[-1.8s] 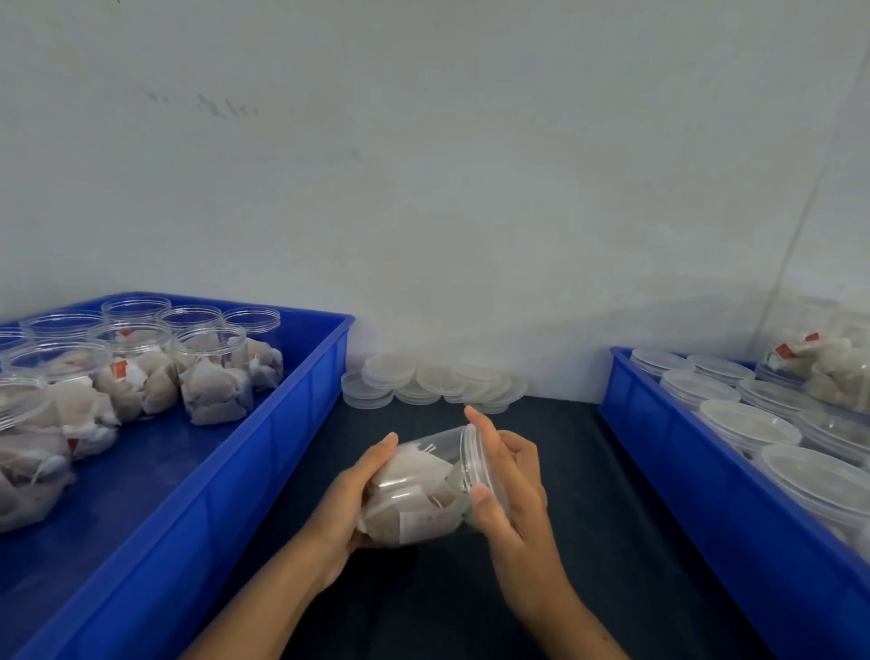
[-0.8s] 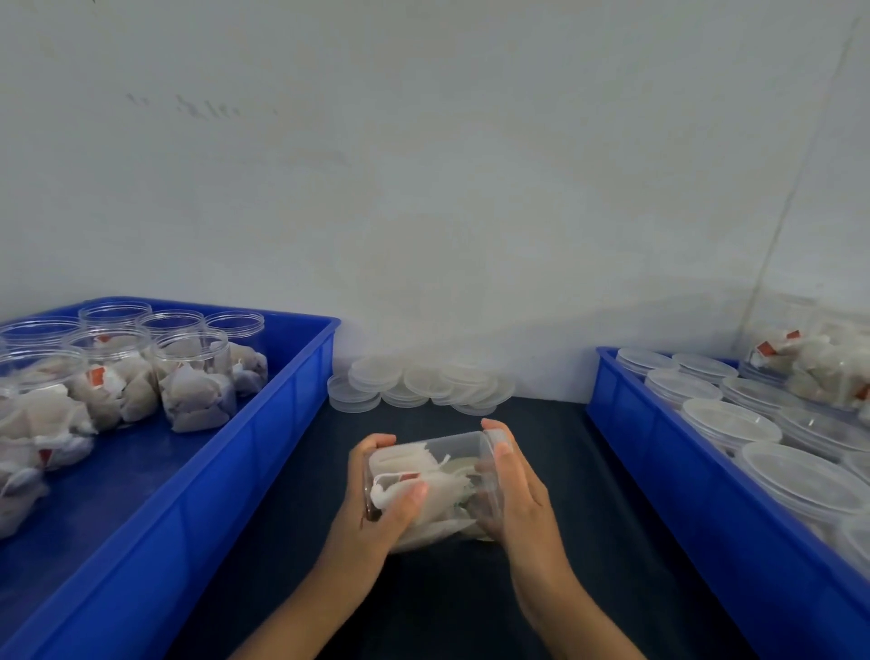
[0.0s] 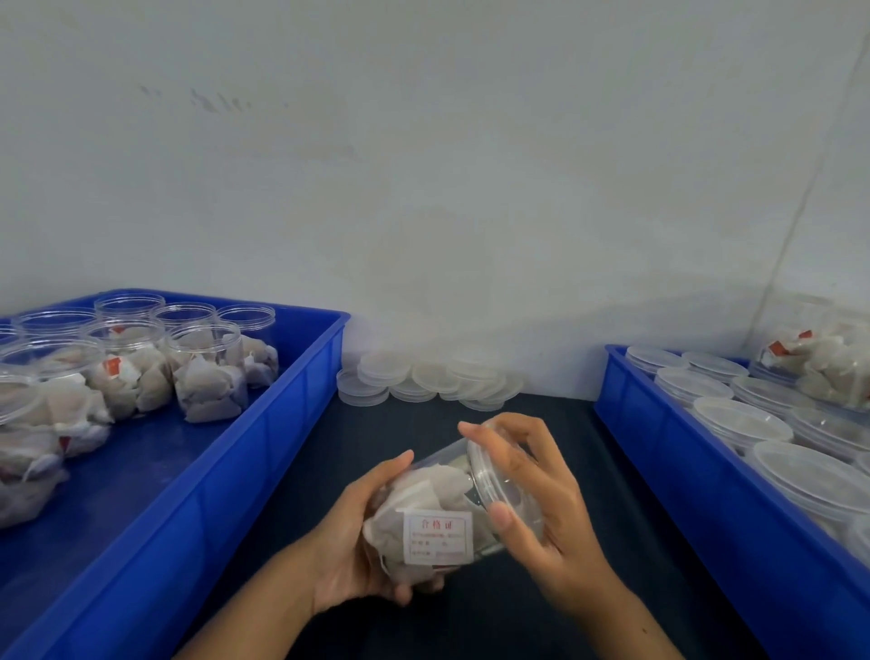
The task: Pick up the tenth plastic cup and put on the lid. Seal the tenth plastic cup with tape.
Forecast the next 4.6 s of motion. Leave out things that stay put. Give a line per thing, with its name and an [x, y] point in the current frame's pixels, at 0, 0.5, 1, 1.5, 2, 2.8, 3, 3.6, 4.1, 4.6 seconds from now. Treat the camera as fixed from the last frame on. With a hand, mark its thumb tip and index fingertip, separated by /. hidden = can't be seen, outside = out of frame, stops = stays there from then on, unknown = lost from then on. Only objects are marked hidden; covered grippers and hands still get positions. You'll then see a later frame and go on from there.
clear plastic cup of tea bags: [438, 514] [448, 493] [444, 485] [426, 466] [383, 470] stops
clear round plastic lid: [503, 483] [513, 488] [510, 470] [439, 426] [382, 417] stops
left hand: [418, 452]/[467, 518] [439, 468]/[427, 452] [431, 454]/[426, 447] [457, 525]/[406, 438] [423, 484]/[359, 431] [473, 533]/[477, 451] [463, 524]/[475, 457] [446, 512]/[454, 511] [448, 514]/[456, 511] [452, 516]/[452, 511]
right hand: [485, 481]/[465, 419] [509, 434]/[492, 402] [507, 445]/[483, 414] [506, 445]/[494, 403] [483, 514]/[479, 505] [477, 522]/[456, 499] [478, 536]/[465, 495] [451, 552]/[446, 532] [452, 552]/[449, 534] [453, 549]/[453, 538]

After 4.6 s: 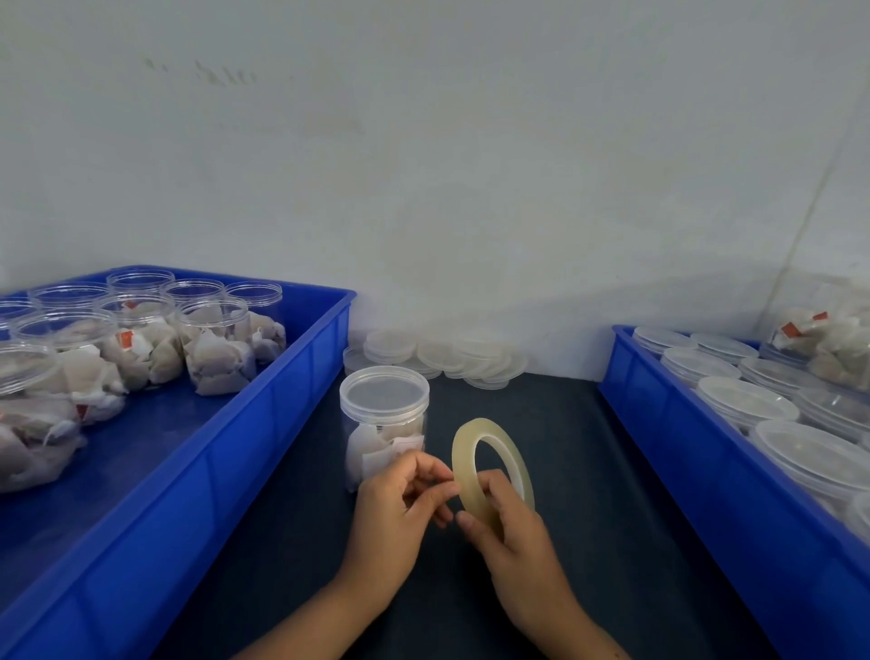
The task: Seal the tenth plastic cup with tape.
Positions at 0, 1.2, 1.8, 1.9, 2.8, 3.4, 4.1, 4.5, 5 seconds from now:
clear plastic cup of tea bags: [385, 434] [385, 434] [385, 434] [385, 434] [385, 434] [385, 434] [385, 434] [387, 439] [399, 461]
roll of clear tape: [493, 476] [488, 477] [491, 477] [489, 478] [492, 480] [492, 484] [527, 490] [522, 463] [521, 424]
left hand: [452, 486]/[451, 482] [454, 486]/[454, 483] [443, 483]/[448, 484] [440, 483]/[449, 488] [473, 493]/[462, 479] [457, 485]/[450, 483] [448, 463]/[433, 469] [393, 419]/[349, 387] [422, 441]/[365, 358]
right hand: [452, 518]/[452, 507] [453, 521]/[448, 509] [450, 522]/[449, 507] [451, 524]/[447, 508] [452, 516]/[448, 499] [461, 504]/[464, 443] [477, 484]/[468, 502] [491, 467]/[495, 502] [490, 413]/[501, 457]

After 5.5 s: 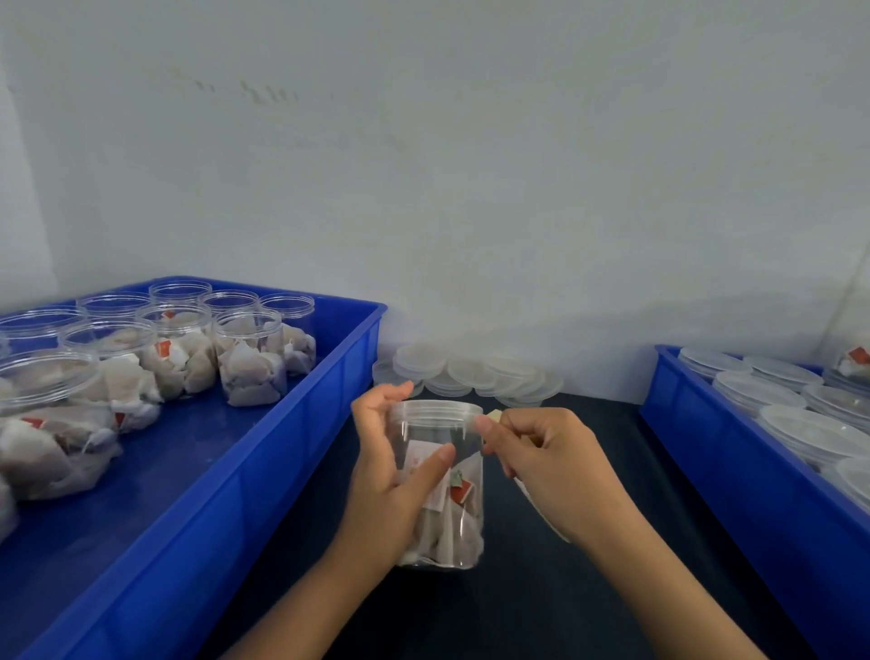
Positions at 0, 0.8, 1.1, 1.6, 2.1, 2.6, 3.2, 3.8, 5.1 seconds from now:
clear plastic cup of tea bags: [438, 484] [443, 494] [449, 498] [452, 499] [453, 499] [452, 500] [454, 499] [454, 503] [439, 504]
clear round plastic lid: [436, 412] [444, 417] [449, 420] [451, 422] [452, 420] [449, 421] [451, 421] [440, 425] [445, 427]
roll of clear tape: [527, 476] [519, 448] [520, 447] [523, 449] [526, 448] [521, 448] [522, 448] [519, 454] [513, 443]
left hand: [458, 453]/[422, 393] [449, 432]/[447, 433] [446, 428]/[446, 436] [447, 430]/[443, 440] [448, 428]/[444, 436] [445, 429]/[439, 436] [452, 429]/[442, 438] [478, 431]/[428, 396] [452, 450]/[415, 408]
right hand: [475, 411]/[511, 469] [470, 419]/[494, 474] [468, 416]/[498, 476] [468, 420]/[481, 466] [473, 414]/[491, 464] [467, 416]/[479, 460] [470, 413]/[480, 455] [475, 417]/[471, 456] [504, 442]/[479, 376]

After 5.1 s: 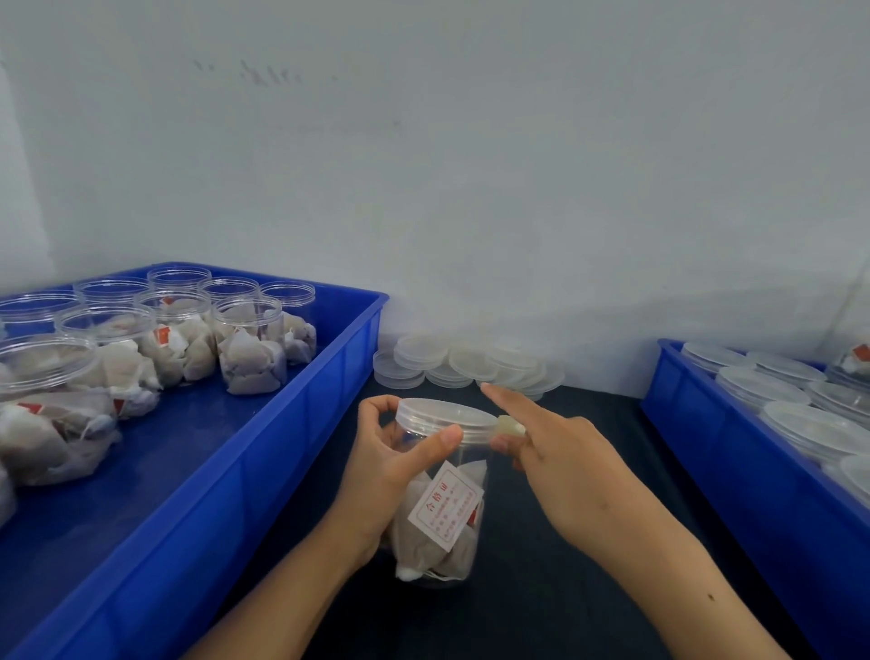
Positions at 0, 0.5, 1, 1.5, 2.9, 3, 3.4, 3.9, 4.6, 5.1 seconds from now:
clear plastic cup of tea bags: [440, 495] [440, 487] [419, 483] [424, 490] [413, 483] [419, 483] [421, 487] [430, 491] [421, 480] [422, 484]
clear round plastic lid: [447, 418] [440, 412] [421, 409] [433, 416] [424, 411] [433, 412] [432, 412] [442, 415] [431, 407] [430, 410]
roll of clear tape: [517, 435] [506, 439] [495, 439] [522, 437] [528, 504] [530, 514] [508, 439] hidden hidden hidden
left hand: [456, 442]/[417, 399] [412, 405]/[421, 387] [449, 419]/[409, 381] [452, 427]/[425, 388] [466, 430]/[417, 401] [470, 438]/[413, 400] [458, 435]/[401, 402] [461, 447]/[415, 405] [472, 434]/[421, 408] [459, 437]/[417, 405]
right hand: [508, 434]/[483, 368] [476, 422]/[454, 387] [454, 427]/[468, 389] [485, 419]/[480, 391] [472, 437]/[485, 471] [473, 443]/[479, 470] [479, 424]/[464, 387] [478, 428]/[465, 385] [473, 421]/[458, 384] [479, 430]/[482, 393]

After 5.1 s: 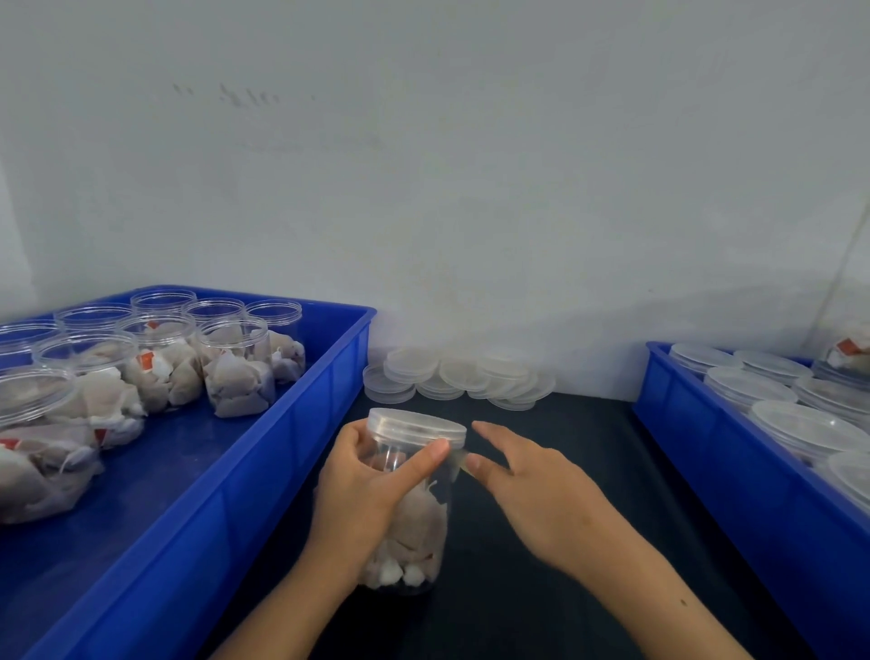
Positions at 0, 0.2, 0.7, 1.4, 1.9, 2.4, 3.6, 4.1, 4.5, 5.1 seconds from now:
roll of clear tape: hidden hidden [493, 485] [495, 498] [490, 487] hidden hidden [500, 473] [509, 497] [498, 499]
left hand: [444, 455]/[404, 422] [447, 457]/[413, 425] [446, 438]/[407, 421] [457, 458]/[406, 422] [452, 459]/[419, 425] [471, 465]/[396, 395] [457, 466]/[393, 399] [473, 474]/[416, 412] [462, 483]/[417, 409] [464, 467]/[415, 417]
right hand: [466, 445]/[469, 407] [467, 442]/[458, 406] [463, 439]/[457, 403] [461, 450]/[464, 407] [461, 449]/[447, 402] [463, 444]/[450, 407] [480, 423]/[468, 440] [479, 433]/[470, 451] [474, 439]/[471, 400] [463, 449]/[459, 401]

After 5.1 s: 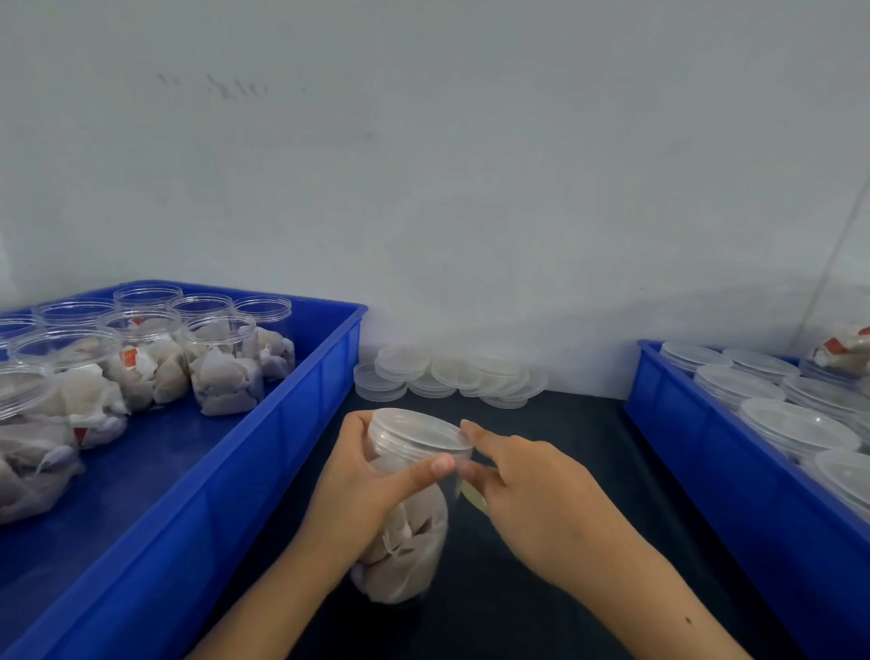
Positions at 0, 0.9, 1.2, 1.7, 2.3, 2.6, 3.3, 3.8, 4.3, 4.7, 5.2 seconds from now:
clear plastic cup of tea bags: [409, 509] [399, 522] [408, 530] [408, 520] [394, 509] [396, 511] [404, 520] [411, 518] [406, 517] [406, 504] [393, 498]
clear round plastic lid: [420, 433] [412, 438] [418, 442] [414, 434] [402, 431] [406, 432] [415, 438] [422, 438] [413, 435] [411, 429] [395, 426]
roll of clear tape: [489, 498] hidden hidden [483, 423] [477, 440] [486, 460] [503, 489] [512, 468] [507, 486] [517, 521] [481, 483]
left hand: [455, 466]/[406, 415] [446, 451]/[407, 408] [431, 454]/[411, 415] [445, 453]/[412, 415] [428, 444]/[394, 404] [433, 451]/[400, 411] [420, 456]/[407, 420] [438, 482]/[420, 416] [427, 478]/[415, 419] [423, 453]/[400, 398] [437, 468]/[387, 399]
right hand: [455, 447]/[450, 399] [456, 450]/[417, 406] [471, 451]/[436, 403] [459, 442]/[419, 409] [446, 440]/[426, 383] [469, 449]/[464, 445] [466, 448]/[446, 451] [473, 444]/[457, 441] [460, 441]/[461, 476] [457, 445]/[445, 454] [444, 442]/[435, 449]

